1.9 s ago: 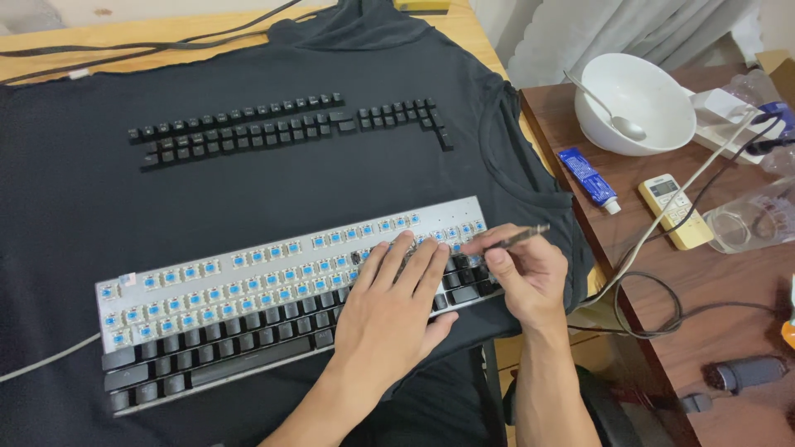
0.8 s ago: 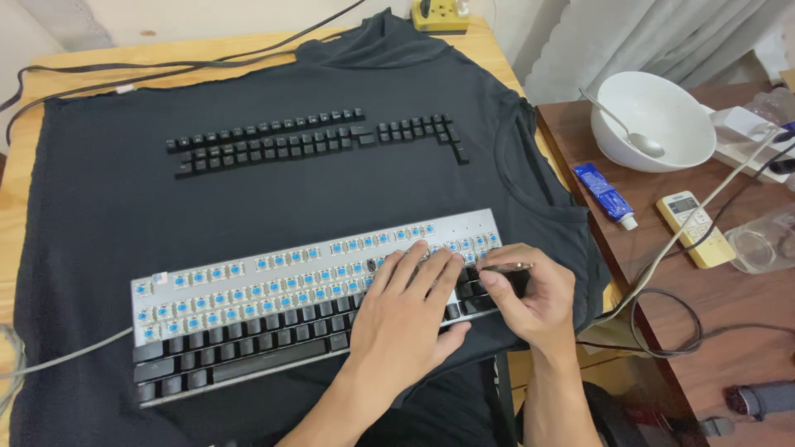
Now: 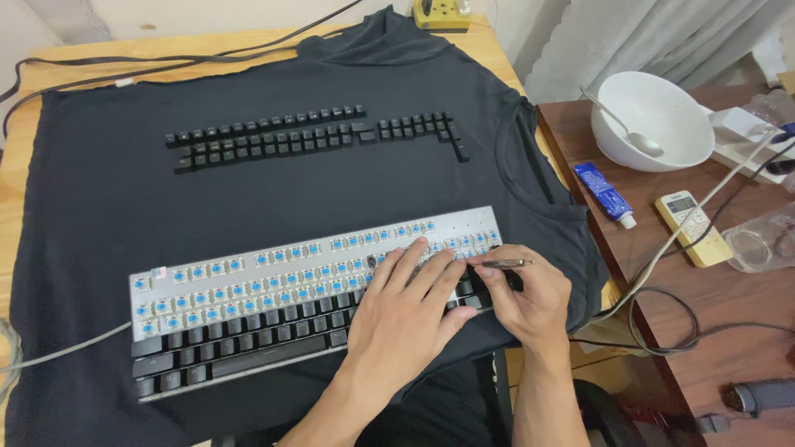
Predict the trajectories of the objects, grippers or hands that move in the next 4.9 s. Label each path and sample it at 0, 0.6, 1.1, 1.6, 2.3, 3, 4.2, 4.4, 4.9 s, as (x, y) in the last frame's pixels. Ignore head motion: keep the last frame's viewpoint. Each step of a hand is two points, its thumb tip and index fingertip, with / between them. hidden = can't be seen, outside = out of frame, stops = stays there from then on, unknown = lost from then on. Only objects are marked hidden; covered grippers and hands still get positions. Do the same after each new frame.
wire keycap puller with black handle: (499, 263) (503, 263) (503, 263) (527, 257) (529, 254) (525, 247) (529, 238) stops
small black keycap: hidden hidden hidden (482, 268) (478, 265) (481, 268) (446, 219) (439, 193) hidden
left hand: (474, 310)/(459, 262) (476, 309)/(461, 262) (476, 309)/(462, 262) (490, 305)/(468, 251) (487, 276)/(486, 246) (477, 275)/(489, 251) (440, 229)/(455, 209) (433, 203)/(440, 186) (419, 150)/(427, 145)
right hand: (483, 262)/(481, 262) (486, 262)/(482, 261) (485, 263)/(481, 262) (499, 260)/(497, 257) (499, 256)/(504, 252) (494, 249)/(500, 242) (504, 240)/(507, 240) (503, 242)/(507, 242) (500, 241)/(509, 246)

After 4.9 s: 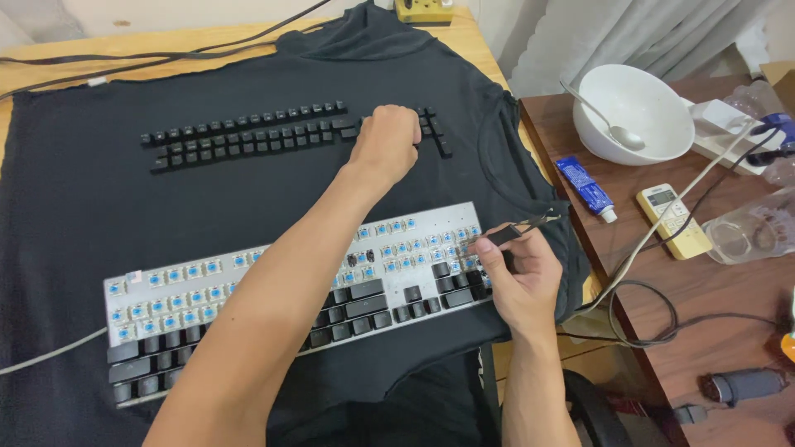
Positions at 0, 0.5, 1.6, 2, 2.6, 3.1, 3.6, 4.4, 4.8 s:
wire keycap puller with black handle: (504, 235) (504, 234) (516, 237) (501, 242) (486, 258) (492, 250) (484, 255) (454, 264) (443, 266)
left hand: (403, 147)/(410, 141) (405, 144)/(410, 136) (461, 271)/(449, 260) (451, 311)/(446, 267) (443, 314)/(444, 285) (439, 308)/(442, 283) (437, 309)/(442, 283) (434, 306)/(420, 266) (431, 319)/(411, 260)
right hand: (481, 239)/(490, 243) (482, 238)/(488, 239) (491, 244)/(493, 234) (483, 248)/(475, 246) (469, 260)/(456, 262) (475, 257)/(459, 260) (464, 260)/(448, 258) (433, 267)/(434, 261) (431, 269)/(433, 265)

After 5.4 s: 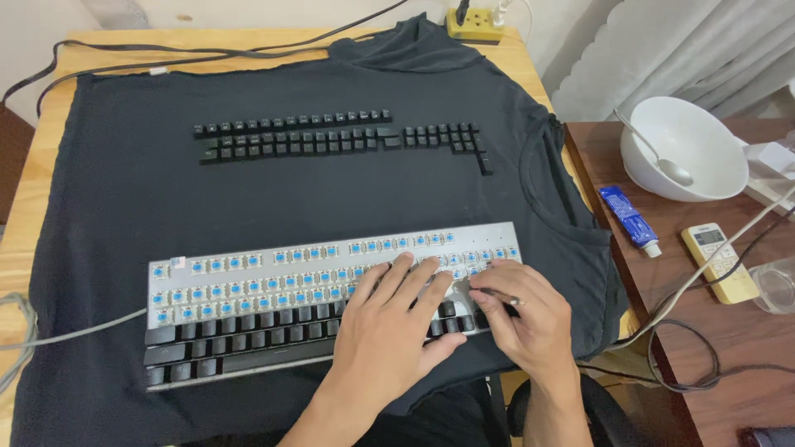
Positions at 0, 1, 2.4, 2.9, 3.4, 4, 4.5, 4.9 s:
wire keycap puller with black handle: (496, 294) (531, 291) (536, 286) (540, 281) (539, 278) (536, 278) stops
small black keycap: (477, 288) (477, 288) (485, 279) (483, 287) (464, 275) (442, 171) (457, 146) (458, 147)
left hand: (460, 337)/(446, 277) (462, 335)/(447, 274) (490, 291)/(486, 272) (482, 301)/(487, 272) (467, 288)/(466, 271) (440, 180)/(435, 173) (411, 163)/(429, 163) (412, 160)/(431, 159)
right hand: (477, 291)/(475, 284) (496, 284)/(484, 281) (507, 285)/(502, 278) (511, 280)/(503, 275) (511, 279)/(509, 272) (509, 281)/(503, 273) stops

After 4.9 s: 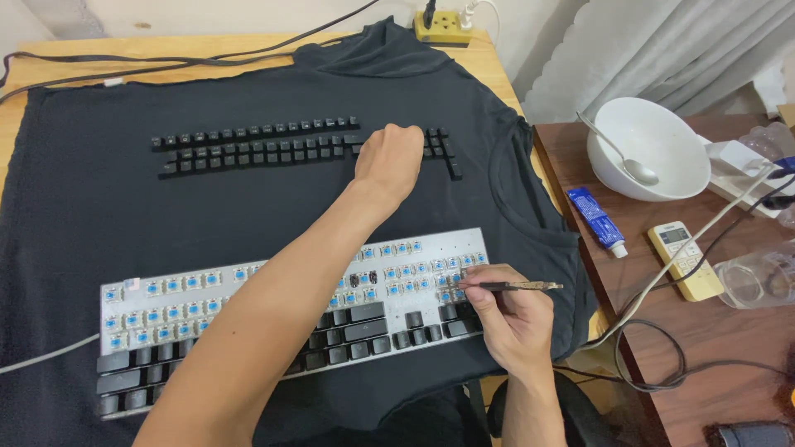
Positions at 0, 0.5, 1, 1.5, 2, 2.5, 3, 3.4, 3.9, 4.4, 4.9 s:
wire keycap puller with black handle: (496, 286) (504, 280) (503, 280) (537, 255) (484, 248) (498, 259) stops
left hand: (382, 167)/(401, 166) (395, 201)/(389, 193) (373, 314)/(377, 303) (354, 333)/(353, 304) (353, 331)/(356, 302) (346, 327)/(355, 301) (347, 323)/(353, 302) (341, 318)/(351, 301) (344, 318)/(349, 301) (339, 315)/(345, 307) (343, 309)/(345, 300)
right hand: (473, 289)/(466, 283) (474, 289)/(476, 271) (480, 289)/(475, 275) (530, 266)/(531, 232) (477, 259)/(485, 224) (483, 267)/(483, 258) (361, 337)/(379, 300) (364, 334)/(395, 305) (360, 331)/(393, 301) (365, 328)/(395, 304) (371, 315)/(398, 306)

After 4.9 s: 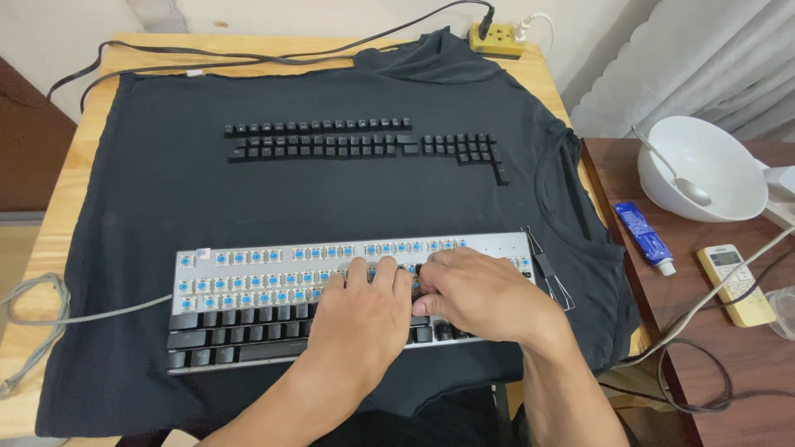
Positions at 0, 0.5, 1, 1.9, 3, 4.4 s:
wide black Enter keycap: (415, 296) (414, 297) (409, 304) (410, 222) (408, 160) (406, 161)
left hand: (388, 298)/(390, 290) (389, 296)/(386, 296) (407, 316)/(390, 301) (406, 235)/(405, 216) (398, 163)/(399, 151) (432, 339)/(422, 302)
right hand: (416, 306)/(441, 300) (421, 301)/(445, 304) (419, 306)/(434, 301) (453, 223)/(451, 216) (452, 224)/(454, 222) (533, 254)/(548, 258)

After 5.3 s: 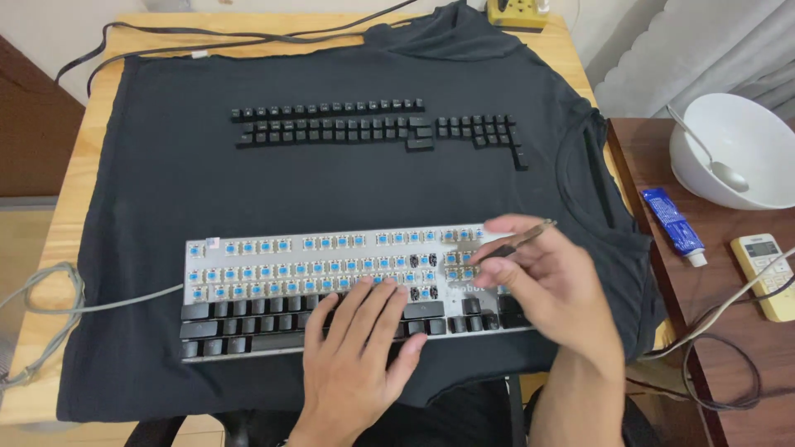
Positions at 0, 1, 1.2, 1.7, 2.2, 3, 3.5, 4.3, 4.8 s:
wire keycap puller with black handle: (507, 247) (451, 269) (441, 275) (402, 300) (403, 298) (415, 293) (456, 271) (448, 274) (443, 262)
left hand: (422, 332)/(405, 293) (379, 323)/(383, 299) (379, 325)/(383, 298) (380, 325)/(383, 295) (379, 322)/(383, 297) (379, 321)/(380, 283) (379, 320)/(380, 283) (423, 299)/(406, 258) (426, 303)/(407, 294)
right hand: (488, 268)/(488, 229) (428, 280)/(421, 278) (425, 285)/(417, 283) (395, 303)/(393, 299) (395, 306)/(390, 299) (403, 302)/(400, 295) (428, 276)/(413, 279) (422, 286)/(413, 281) (424, 275)/(420, 283)

